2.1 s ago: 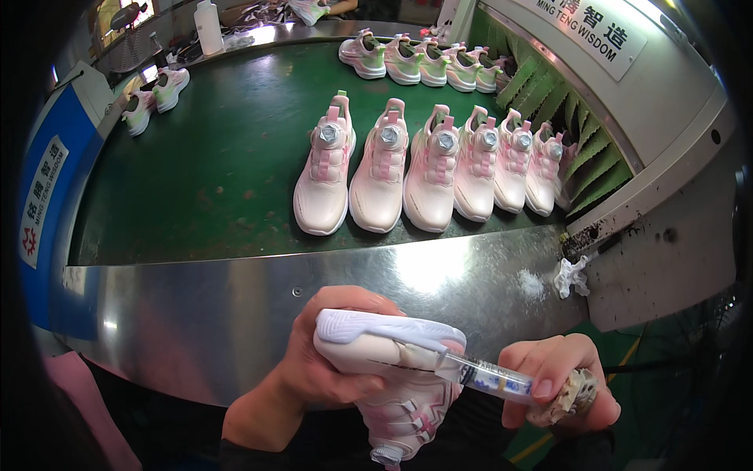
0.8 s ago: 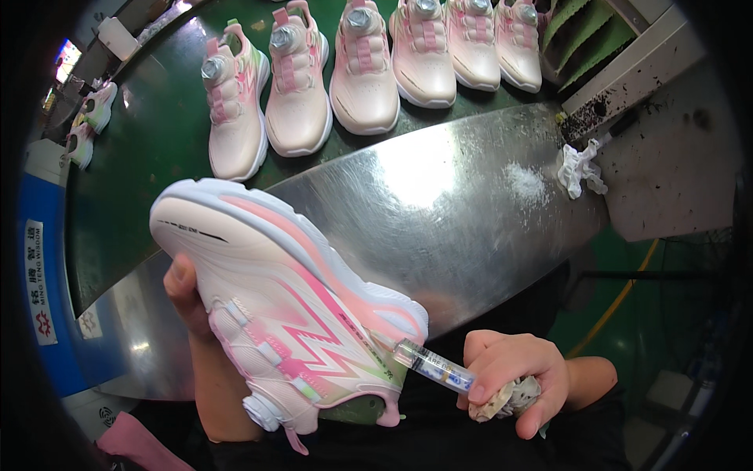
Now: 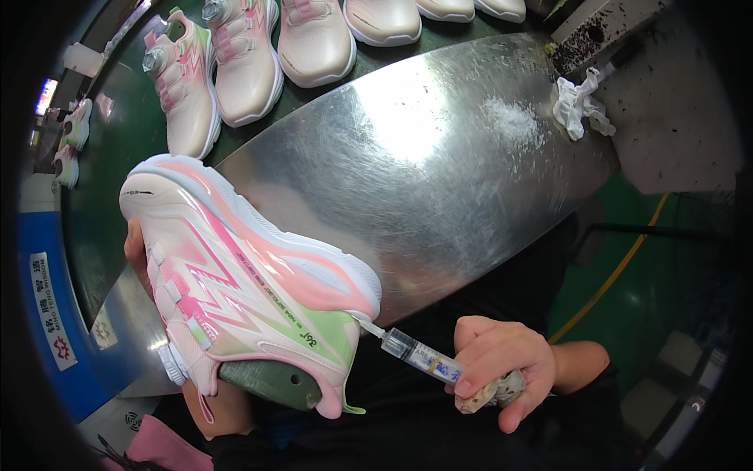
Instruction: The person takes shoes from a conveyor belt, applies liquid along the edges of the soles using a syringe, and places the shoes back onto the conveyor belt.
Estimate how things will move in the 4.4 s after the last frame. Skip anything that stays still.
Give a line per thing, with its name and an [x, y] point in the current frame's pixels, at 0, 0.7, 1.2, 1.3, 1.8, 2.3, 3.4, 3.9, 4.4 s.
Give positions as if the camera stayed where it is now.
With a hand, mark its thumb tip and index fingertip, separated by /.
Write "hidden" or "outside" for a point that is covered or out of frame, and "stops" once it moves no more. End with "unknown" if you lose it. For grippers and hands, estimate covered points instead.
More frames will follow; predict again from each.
pink and white sneaker: [247, 283] [230, 312] [264, 346] [272, 344] [288, 353] [330, 348] [327, 298] [263, 372] [129, 264]
syringe with tape-wrapped plunger: [435, 364] [407, 350] [393, 381] [391, 391] [466, 464] [548, 464] [505, 438] [535, 334] [455, 204]
left hand: [139, 214]/[186, 178] [171, 337]/[156, 299] [261, 435]/[255, 378] [283, 440]/[274, 373] [353, 432]/[363, 363] [406, 400]/[421, 324] [414, 369]/[443, 310] [296, 453]/[317, 397] [138, 353]/[142, 313]
right hand: [507, 437]/[457, 393] [435, 431]/[401, 385] [421, 460]/[391, 414] [422, 467]/[388, 422] outside outside [479, 452]/[486, 448] [489, 385]/[511, 348] [431, 294]/[430, 234]

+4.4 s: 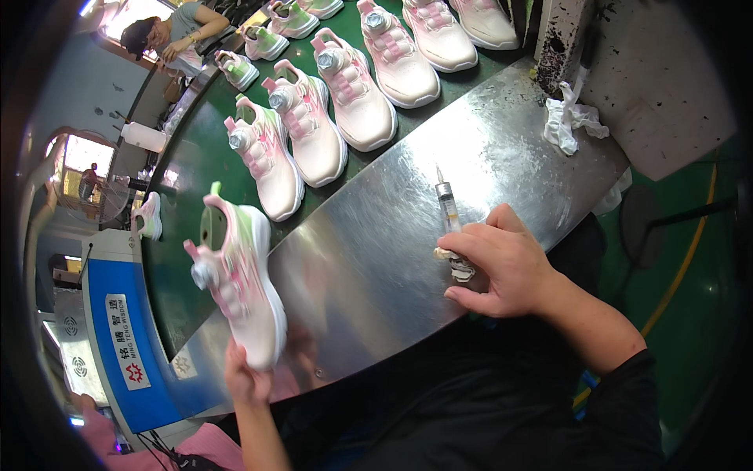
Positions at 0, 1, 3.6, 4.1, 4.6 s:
pink and white sneaker: [239, 283] [254, 188] stops
syringe with tape-wrapped plunger: [452, 224] [450, 238] [468, 220] stops
left hand: [236, 346]/[244, 320] [353, 267]/[368, 286] [427, 254]/[421, 250] [419, 237]/[423, 230] [426, 218]/[423, 222]

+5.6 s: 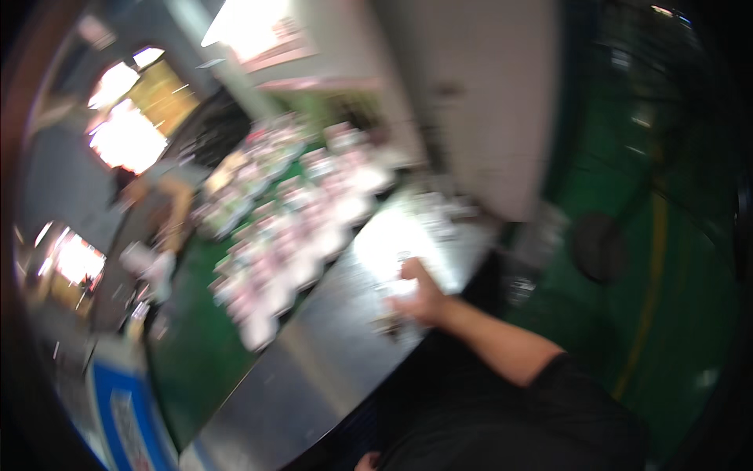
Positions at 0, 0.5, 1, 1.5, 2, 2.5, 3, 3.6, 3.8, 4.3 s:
left hand: [378, 451]/[379, 445] [396, 409]/[394, 404] [400, 458]/[397, 453] [411, 455]/[406, 445] [420, 442]/[423, 441] [400, 454]/[400, 449] [392, 457]/[392, 450] outside/[385, 470] outside/[381, 469] outside
right hand: [391, 300]/[397, 280] [372, 307]/[379, 288] [397, 446]/[392, 444] unknown

